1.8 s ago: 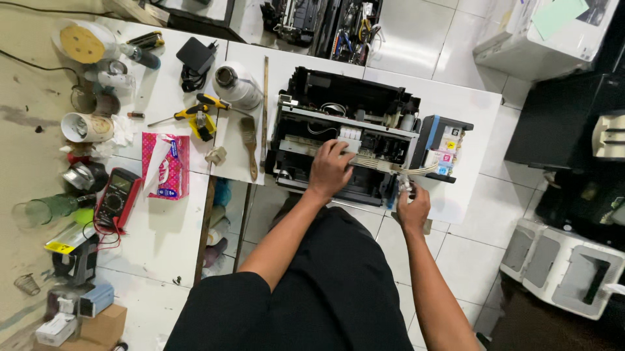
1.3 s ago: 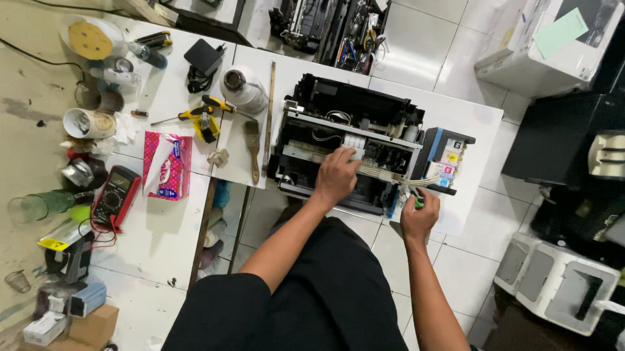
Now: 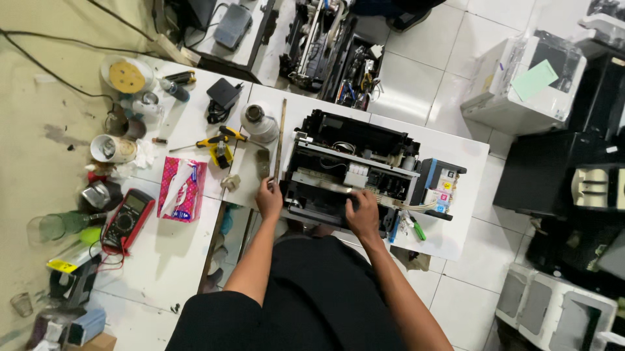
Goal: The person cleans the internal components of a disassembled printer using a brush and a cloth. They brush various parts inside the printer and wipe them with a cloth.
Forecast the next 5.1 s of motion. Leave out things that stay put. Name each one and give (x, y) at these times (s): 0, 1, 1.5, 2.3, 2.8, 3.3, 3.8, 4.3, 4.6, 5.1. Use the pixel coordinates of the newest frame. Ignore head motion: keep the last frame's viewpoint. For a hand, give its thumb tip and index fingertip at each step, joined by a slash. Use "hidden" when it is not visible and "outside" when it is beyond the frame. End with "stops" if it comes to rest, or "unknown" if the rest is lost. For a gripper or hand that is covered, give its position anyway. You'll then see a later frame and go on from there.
long thin wooden brush: (279, 141) (283, 158) (307, 191) (389, 155) (363, 132) (348, 138) (359, 139) (370, 142) (375, 142) (361, 134)
left hand: (274, 183)/(273, 178) (281, 201)/(276, 199) (286, 223)/(285, 215) (327, 177)/(331, 151) (322, 179)/(327, 154) (314, 180)/(317, 153) (314, 181)/(316, 154) (312, 181)/(315, 153) (314, 182)/(316, 154) (307, 179)/(314, 162)
right hand: (348, 200)/(349, 194) (346, 202)/(345, 198) (326, 206)/(335, 187) (380, 151)/(383, 151) (355, 126)/(358, 132) (344, 133)/(342, 134) (350, 138)/(351, 137) (363, 138)/(364, 138) (367, 138)/(366, 138) (356, 131)/(357, 130)

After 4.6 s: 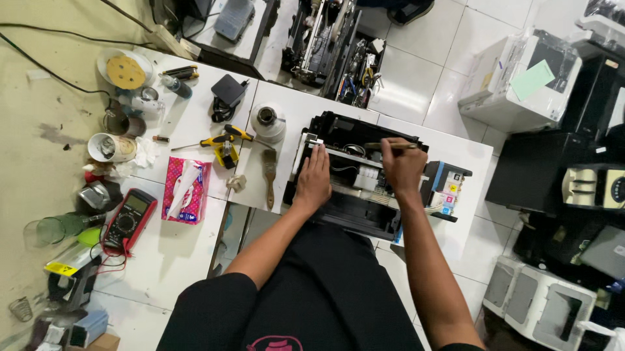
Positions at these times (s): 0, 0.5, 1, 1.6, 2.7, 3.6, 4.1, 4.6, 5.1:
long thin wooden brush: (393, 145) (378, 135) (379, 144) (431, 145) (363, 143) (353, 148) (346, 164) (342, 171) (326, 173)
small crumpled white cloth: (411, 220) (411, 220) (411, 220) (411, 220) (382, 140) (358, 119) (357, 124) (386, 110) (337, 112)
left hand: (323, 180)/(326, 152) (316, 177)/(324, 160) (256, 184)/(260, 174) (411, 156)/(408, 146) (346, 160)/(351, 152) (338, 163)/(349, 142) (338, 170)/(344, 162) (337, 174)/(346, 169) (327, 173)/(333, 172)
right hand: (383, 140)/(381, 140) (371, 131)/(372, 130) (378, 137)/(375, 138) (410, 158)/(413, 143) (386, 143)/(387, 136) (360, 122)/(359, 117) (357, 125)/(356, 120) (386, 107)/(389, 100) (336, 115)/(333, 107)

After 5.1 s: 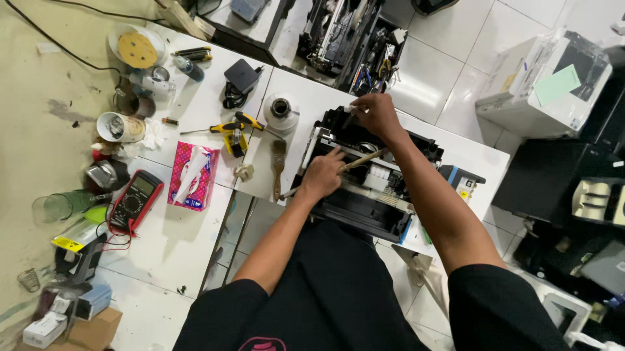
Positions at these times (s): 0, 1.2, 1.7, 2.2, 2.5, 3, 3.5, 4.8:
small crumpled white cloth: (354, 108) (370, 102) (370, 115) (376, 121) (376, 115) (376, 105) (345, 110) (381, 93)
right hand: (353, 111)/(350, 103) (363, 103)/(366, 92) (369, 113)/(368, 110) (375, 123)/(373, 128) (342, 109)/(342, 110) (372, 103)/(370, 100) (345, 113)/(347, 104) (377, 93)/(374, 84)

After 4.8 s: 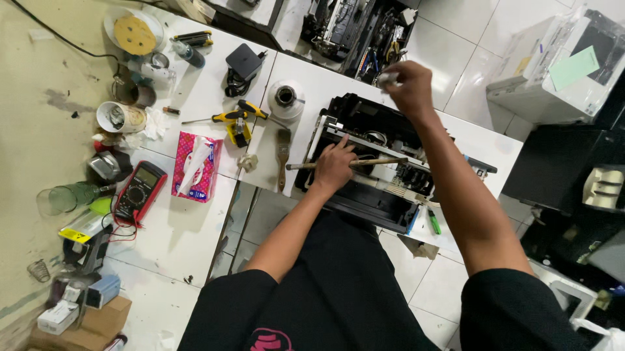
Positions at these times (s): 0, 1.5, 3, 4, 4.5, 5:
long thin wooden brush: (346, 163) (344, 164) (341, 160) (341, 160) (348, 138) (379, 154)
small crumpled white cloth: (388, 80) (438, 111) (369, 104) (459, 140) (442, 218) (432, 214)
left hand: (345, 165)/(356, 161) (341, 163)/(352, 163) (338, 159)/(349, 160) (340, 159)/(350, 160) (343, 149)/(364, 148) (374, 162)/(389, 167)
right hand: (383, 81)/(380, 71) (433, 105)/(439, 103) (368, 105)/(366, 100) (458, 143)/(463, 138) (441, 217)/(446, 214) (432, 210)/(449, 202)

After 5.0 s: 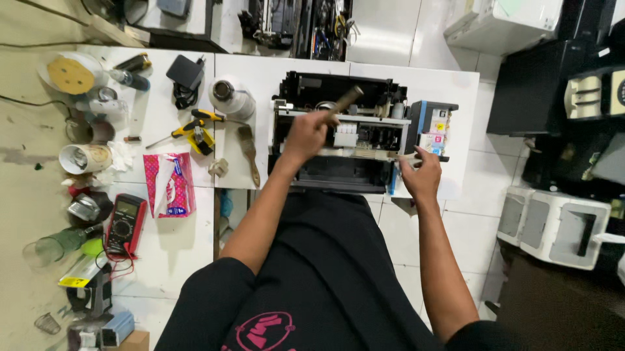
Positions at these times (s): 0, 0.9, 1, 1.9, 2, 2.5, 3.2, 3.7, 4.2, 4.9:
long thin wooden brush: (325, 116) (303, 146) (302, 146) (295, 153) (295, 155) (295, 154) (298, 153) (299, 152) (295, 151) (293, 150)
small crumpled white cloth: (403, 164) (405, 175) (406, 171) (324, 165) (322, 161) (321, 160) (320, 163) (319, 159) (312, 167) (315, 169)
left hand: (323, 126)/(338, 126) (300, 147)/(311, 138) (302, 151)/(308, 140) (301, 155)/(301, 154) (302, 156)/(302, 154) (300, 155)/(302, 154) (304, 155)/(306, 150) (304, 154)/(307, 152) (300, 155)/(300, 157) (296, 154)/(295, 156)
right hand: (402, 160)/(416, 147) (404, 175)/(407, 173) (408, 173)/(410, 168) (331, 173)/(332, 173) (330, 173)/(332, 172) (329, 172)/(330, 168) (320, 172)/(329, 161) (317, 172)/(327, 160) (325, 172)/(324, 166) (326, 167)/(331, 165)

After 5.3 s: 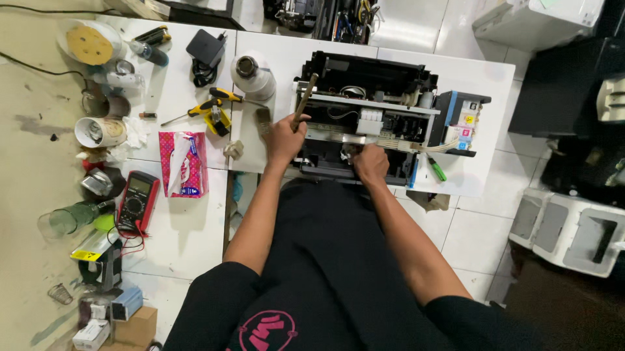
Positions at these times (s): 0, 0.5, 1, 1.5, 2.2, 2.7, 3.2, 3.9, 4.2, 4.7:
long thin wooden brush: (295, 117) (306, 127) (298, 134) (305, 134) (322, 126) (364, 147) (393, 104) (352, 92) (349, 99) (346, 98)
small crumpled white cloth: (349, 153) (329, 155) (342, 156) (341, 156) (423, 171) (424, 162) stops
left hand: (303, 125)/(310, 119) (312, 136)/(320, 131) (303, 141)/(308, 137) (311, 140)/(318, 134) (328, 130)/(336, 124) (363, 154)/(366, 148) (352, 111)/(357, 82) (318, 132)/(307, 94) stops
right hand: (360, 157)/(361, 156) (334, 154)/(342, 156) (349, 160)/(359, 161) (349, 160)/(357, 160) (428, 180)/(432, 179) (425, 157)/(419, 140) (430, 121)/(430, 114) (362, 88)/(354, 89) (352, 100)/(348, 100) (349, 97)/(344, 100)

